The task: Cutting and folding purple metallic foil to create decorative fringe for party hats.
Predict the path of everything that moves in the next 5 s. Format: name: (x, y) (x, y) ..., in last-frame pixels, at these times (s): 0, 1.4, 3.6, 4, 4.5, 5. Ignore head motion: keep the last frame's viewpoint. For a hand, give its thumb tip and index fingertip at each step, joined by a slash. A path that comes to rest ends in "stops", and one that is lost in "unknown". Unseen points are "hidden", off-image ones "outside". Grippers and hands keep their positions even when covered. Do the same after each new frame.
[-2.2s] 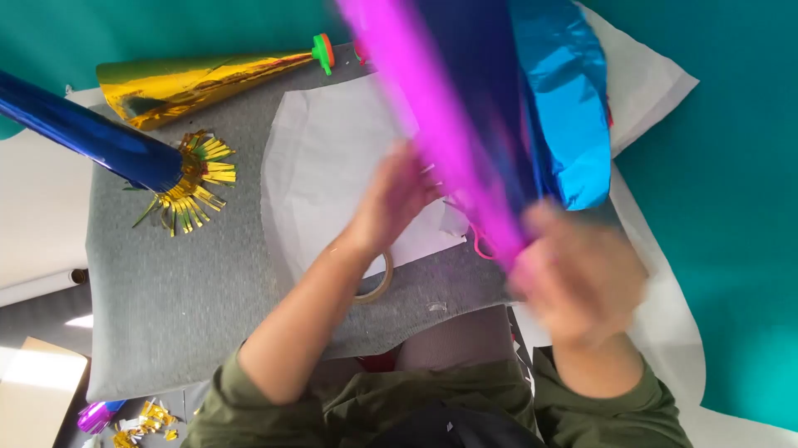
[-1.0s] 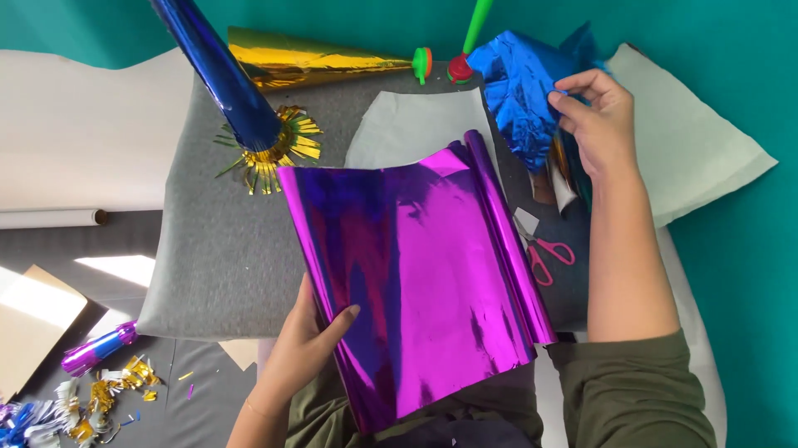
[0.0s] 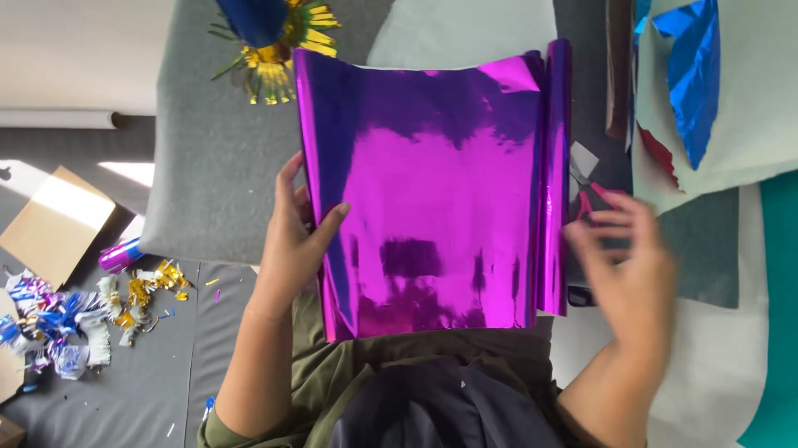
purple metallic foil sheet: (424, 199) (338, 215) (753, 248) (401, 189) (423, 196) (429, 212)
purple metallic foil sheet: (555, 180) (541, 199) (240, 165) stops
left hand: (343, 207)/(306, 156) (255, 229)/(197, 149) (300, 237)/(286, 190) (347, 248)/(350, 239) (326, 221)/(332, 218) (381, 232)/(387, 217)
right hand: (576, 226)/(606, 196) (550, 241)/(584, 205) (637, 259)/outside (416, 312)/(388, 299) (458, 315)/(414, 274) (442, 315)/(434, 280)

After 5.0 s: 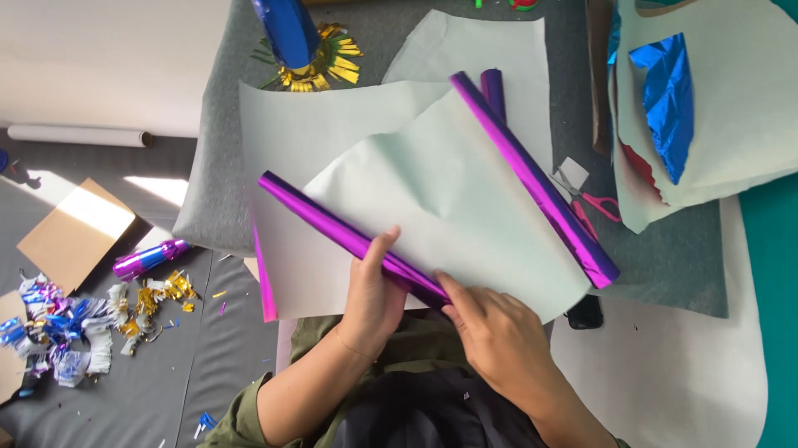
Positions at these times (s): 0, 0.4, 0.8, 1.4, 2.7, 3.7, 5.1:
purple metallic foil sheet: (436, 212) (454, 199) (513, 264) (517, 249) (520, 247) (486, 274) (534, 212)
left hand: (393, 227)/(399, 216) (452, 240)/(447, 247) (479, 263)/(460, 285) (502, 298)/(513, 297) (487, 285)/(415, 169) (462, 261)/(439, 254) (508, 358)/(487, 315)
right hand: (446, 307)/(439, 274) (487, 290)/(477, 257) (489, 319)/(483, 277) (523, 328)/(516, 296) (554, 332)/(555, 292) (545, 362)/(548, 306) (515, 310)/(490, 270)

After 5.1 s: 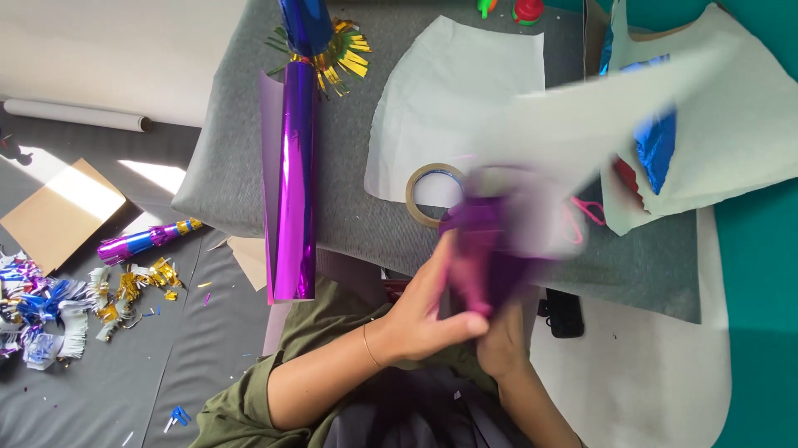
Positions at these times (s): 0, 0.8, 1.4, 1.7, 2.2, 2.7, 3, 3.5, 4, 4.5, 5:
purple metallic foil sheet: (524, 199) (471, 174) (444, 176) (437, 183) (420, 179) (413, 183) (413, 174) (395, 174) (389, 183) (389, 197) (379, 197)
left hand: (493, 328)/(475, 290) (462, 295)/(438, 282) (402, 220)/(403, 235) (389, 197)/(395, 208) (373, 187)/(376, 193) (349, 188)/(362, 197) (404, 209)/(408, 204) (355, 199)/(371, 201) (398, 208)/(404, 214) (385, 206)/(401, 216) (386, 209)/(399, 214)
right hand: (501, 295)/(479, 257) (430, 316)/(448, 306) (438, 307)/(459, 285) (428, 303)/(453, 274) (423, 301)/(449, 272) (439, 313)/(454, 302) (458, 305)/(468, 317) (438, 314)/(468, 271) (465, 307)/(460, 293) (463, 303)/(463, 295) (462, 299)/(458, 287)

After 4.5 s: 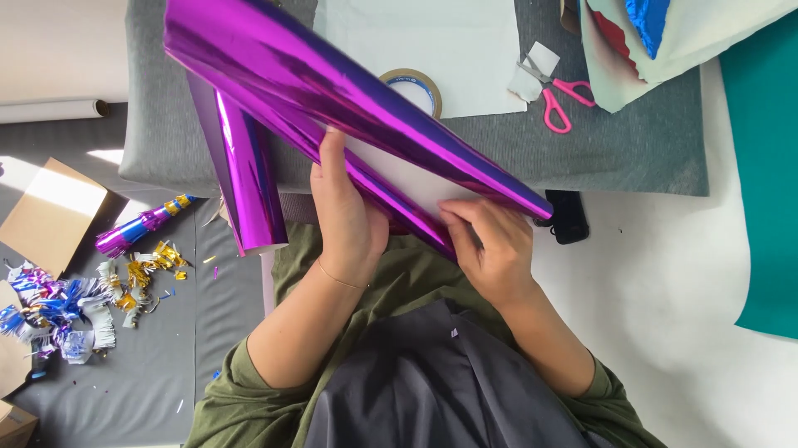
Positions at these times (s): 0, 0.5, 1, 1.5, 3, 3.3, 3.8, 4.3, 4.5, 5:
purple metallic foil sheet: (355, 124) (344, 127) (344, 140) (346, 144) outside stops
purple metallic foil sheet: (243, 162) (243, 162) (243, 162) (243, 162) (233, 124) (258, 161) outside outside outside outside
pink-handled scissors: (555, 95) (555, 95) (555, 95) (555, 95) (540, 94) (539, 100) (543, 92) outside outside (405, 151)
left hand: (329, 120)/(351, 130) (331, 124)/(349, 129) (330, 126)/(356, 111) (335, 119)/(349, 114) (238, 138)/(207, 125) (250, 170)/(237, 160) outside outside outside (328, 112)/(268, 67)
right hand: (437, 214)/(438, 206) (435, 209)/(429, 197) (439, 208)/(436, 194) (437, 212)/(447, 194) (557, 124)/(558, 106) (554, 130)/(562, 113) (561, 121)/(568, 107) (502, 15)/outside outside (449, 196)/(425, 201)

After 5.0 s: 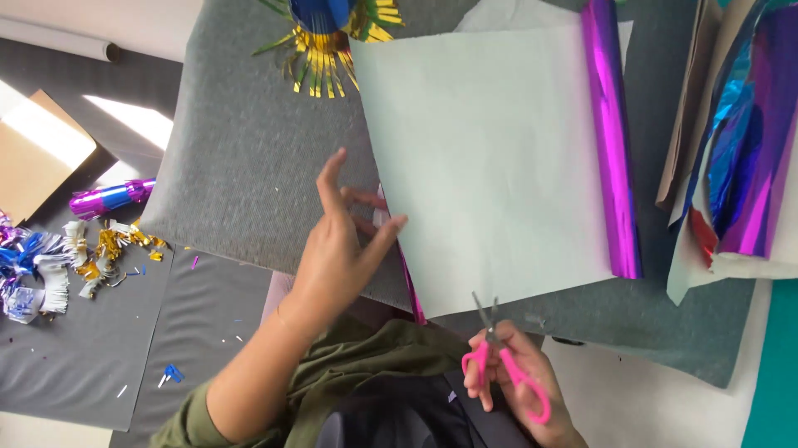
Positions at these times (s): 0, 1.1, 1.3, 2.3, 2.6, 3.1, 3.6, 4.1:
purple metallic foil sheet: (499, 162) (439, 194) (444, 196) (454, 201) (486, 187) (447, 181) (429, 162) (413, 153)
pink-handled scissors: (495, 348) (482, 367) (489, 374) (518, 383) (611, 278) (602, 262) hidden hidden
left hand: (401, 228)/(349, 161) (423, 294)/(391, 223) (424, 295)/(396, 225) (406, 277)/(412, 232) (385, 209)/(398, 196) (373, 246)/(380, 259) (343, 220)/(365, 214) (311, 191)/(334, 172)
right hand: (518, 386)/(476, 348) (482, 391)/(470, 367) (488, 400)/(468, 365) (518, 411)/(513, 372) (608, 289)/(615, 291) (578, 261)/(600, 237) (477, 190)/(467, 131) (483, 117)/(461, 108)

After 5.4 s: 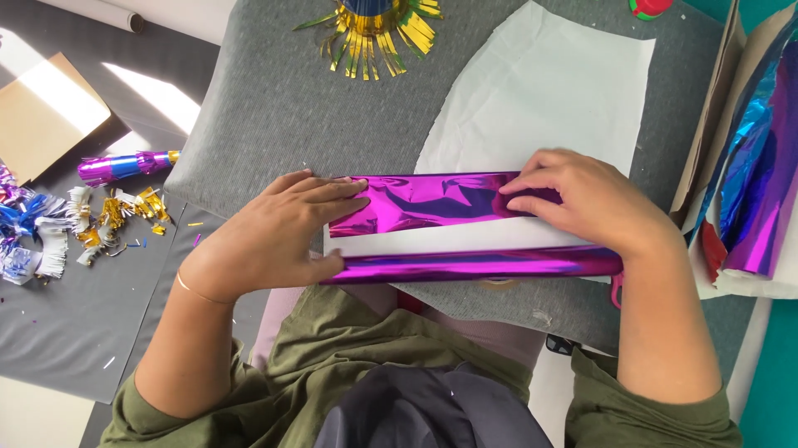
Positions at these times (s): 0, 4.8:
purple metallic foil sheet: (455, 224) (565, 154)
left hand: (347, 248)/(367, 205) (536, 106)/(496, 138)
right hand: (511, 208)/(500, 197) (630, 32)/(635, 22)

